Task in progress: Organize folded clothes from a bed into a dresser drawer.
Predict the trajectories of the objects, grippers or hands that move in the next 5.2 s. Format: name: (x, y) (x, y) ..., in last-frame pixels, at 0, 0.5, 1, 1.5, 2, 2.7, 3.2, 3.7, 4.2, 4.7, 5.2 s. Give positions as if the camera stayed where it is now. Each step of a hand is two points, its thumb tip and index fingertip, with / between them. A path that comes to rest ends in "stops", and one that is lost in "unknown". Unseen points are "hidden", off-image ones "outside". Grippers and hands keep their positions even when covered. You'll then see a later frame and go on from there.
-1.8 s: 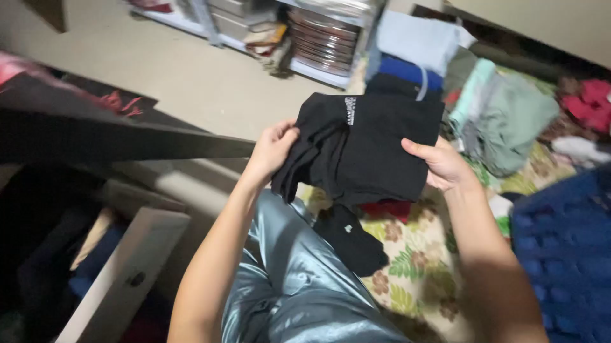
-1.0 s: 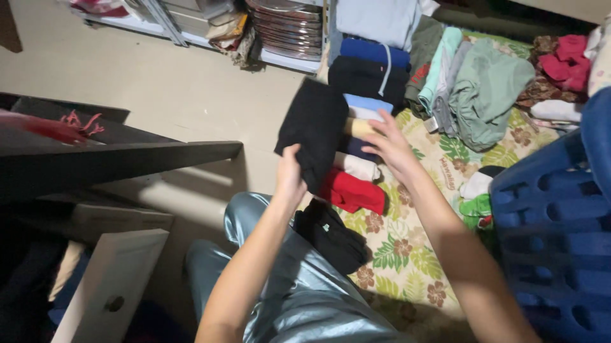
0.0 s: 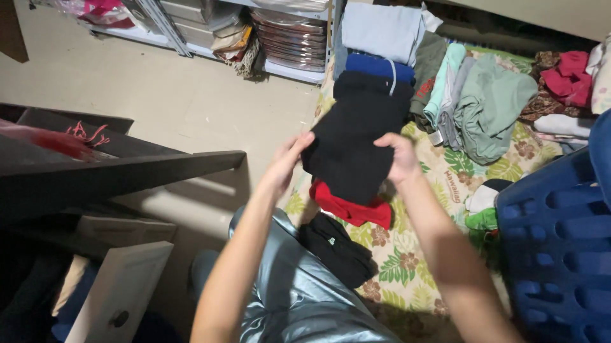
black garment with white lettering: (353, 145) (350, 159) (345, 149) (365, 141) (346, 218) stops
red folded garment: (351, 207) (351, 207) (351, 207) (344, 193) (339, 183) (351, 178) stops
black garment with small logo: (338, 250) (338, 250) (338, 250) (338, 250) (338, 250) (353, 236) (346, 225) (354, 233) (340, 260) stops
left hand: (312, 143)/(307, 130) (326, 174)/(330, 162) (356, 171)/(361, 143) (349, 160)/(361, 129) (332, 203)/(344, 188) (347, 255)/(347, 229) (349, 242)/(357, 257) (343, 235)/(356, 221) (129, 281)/(123, 269) outside outside
right hand: (380, 140)/(360, 129) (391, 174)/(372, 169) (375, 142)/(379, 157) (353, 194)/(359, 180) (357, 198)/(367, 183) (369, 219)/(365, 207) (368, 232)/(362, 209) (368, 251)/(360, 220) (168, 286)/(137, 283) outside outside

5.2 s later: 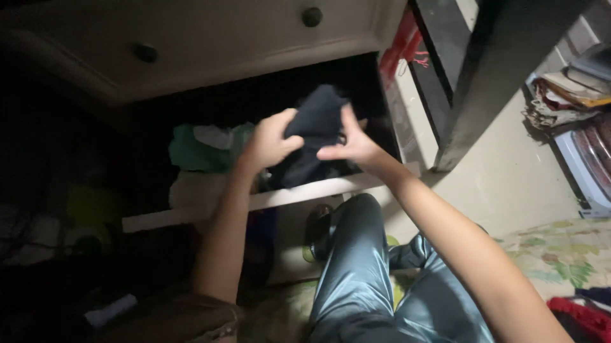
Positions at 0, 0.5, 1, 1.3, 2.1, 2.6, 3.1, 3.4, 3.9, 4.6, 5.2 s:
dark navy folded garment: (311, 133) (349, 123) (301, 105) (276, 163) (272, 174) stops
blue folded garment: (289, 169) (289, 169) (299, 174) (297, 193) (272, 195) stops
green and white garment: (210, 147) (210, 147) (210, 147) (210, 147) (209, 162) (216, 171) hidden hidden hidden hidden hidden
left hand: (300, 139)/(301, 117) (319, 134)/(331, 112) (290, 191)/(295, 174) (280, 200)/(283, 190) (214, 165)/(211, 141) (206, 202)/(200, 171) (483, 220)/(517, 200) outside outside outside outside
right hand: (323, 154)/(331, 103) (348, 131)/(352, 94) (317, 120)/(325, 101) (313, 185)/(293, 172) (255, 182)/(246, 156) (248, 187)/(232, 164) (563, 208)/(563, 193) outside outside outside outside

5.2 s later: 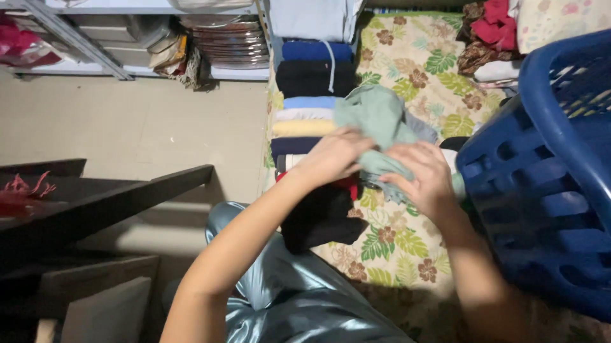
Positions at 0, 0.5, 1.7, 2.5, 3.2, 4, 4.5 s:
sage green shorts: (377, 129) (349, 124) outside outside outside hidden hidden
gray folded garment: (416, 133) (416, 133) (416, 133) (416, 133) (416, 133) (416, 133) (431, 138)
left hand: (359, 168)/(373, 147) (330, 132)/(323, 134) outside outside outside (261, 169)/(264, 157) (417, 148)/(399, 138)
right hand: (382, 181)/(389, 152) (342, 101)/(352, 90) (97, 293)/(18, 307) outside outside (391, 169)/(391, 152) (385, 182)/(424, 146)

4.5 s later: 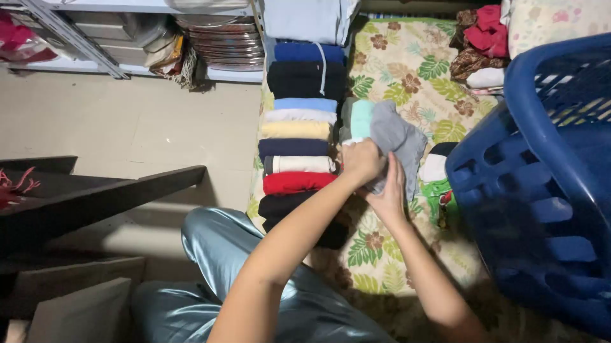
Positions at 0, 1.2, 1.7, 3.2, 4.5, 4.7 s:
gray folded garment: (396, 145) (310, 163) (304, 147) outside outside outside
mint and olive folded garments: (357, 120) (357, 120) (364, 134) outside outside outside
left hand: (386, 154)/(369, 143) (293, 177)/(291, 174) (316, 166)/(320, 142) outside outside outside
right hand: (354, 189)/(392, 152) (355, 145)/(351, 153) (360, 133)/(367, 135) outside/(14, 323) outside outside

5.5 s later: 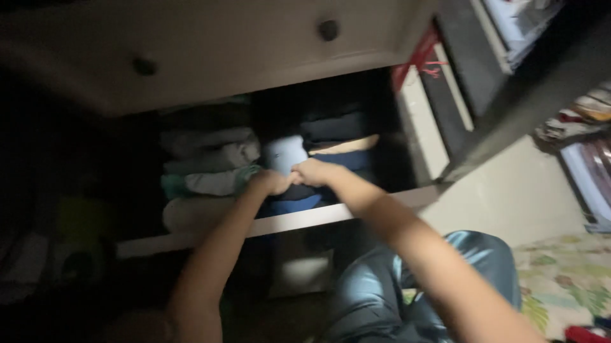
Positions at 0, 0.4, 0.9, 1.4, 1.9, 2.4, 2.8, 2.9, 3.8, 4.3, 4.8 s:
dark navy folded garment: (294, 191) (352, 175) (352, 175) (352, 175) (325, 183) (353, 150) outside outside hidden hidden hidden
blue folded garment: (294, 204) (294, 204) (294, 204) (294, 204) (317, 203) (311, 177) (512, 250) outside outside stops
stack of black and tan garments: (339, 133) (339, 133) (353, 136) (359, 135) (356, 140) (356, 140) (356, 140) (356, 140) (356, 140) (356, 140) (347, 138)
left hand: (296, 177)/(276, 178) (309, 139)/(303, 116) (341, 112)/(346, 88) (349, 135)/(351, 108) (308, 214)/(326, 159) (317, 172)/(322, 131) (559, 224)/(569, 126) outside outside (401, 168)/(408, 158) (342, 158)/(339, 103)
right hand: (295, 187)/(288, 178) (345, 148)/(344, 145) (370, 154)/(366, 115) (374, 155)/(372, 136) (334, 207)/(324, 183) (344, 208)/(334, 174) (518, 247)/(525, 201) outside outside (412, 196)/(406, 183) (355, 158)/(357, 108)

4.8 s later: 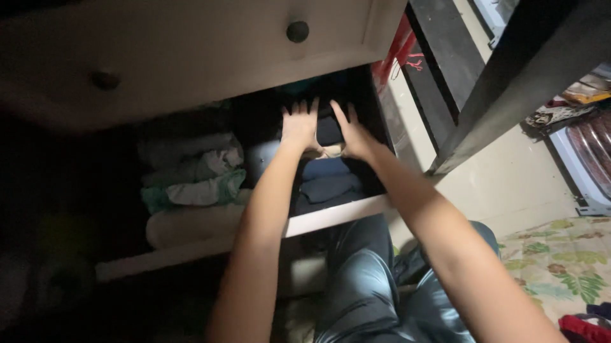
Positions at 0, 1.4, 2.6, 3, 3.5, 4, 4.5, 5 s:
stack of black and tan garments: (327, 131) outside outside stops
turquoise folded garment: (307, 88) (307, 88) (307, 88) (307, 88) (307, 88) (336, 104) (375, 122) outside
navy and charcoal folded garments: (328, 181) (328, 181) (328, 181) (328, 181) (328, 181) (336, 167) (404, 187) outside
left hand: (323, 153)/(316, 94) outside outside (456, 193)/(465, 189) (317, 95)/(313, 75) (320, 117)/(321, 94) (341, 154)/(345, 122) outside
right hand: (337, 152)/(335, 99) outside outside (475, 198)/(476, 180) (351, 170)/(333, 130) (363, 183)/(328, 144) (370, 175)/(360, 163) outside

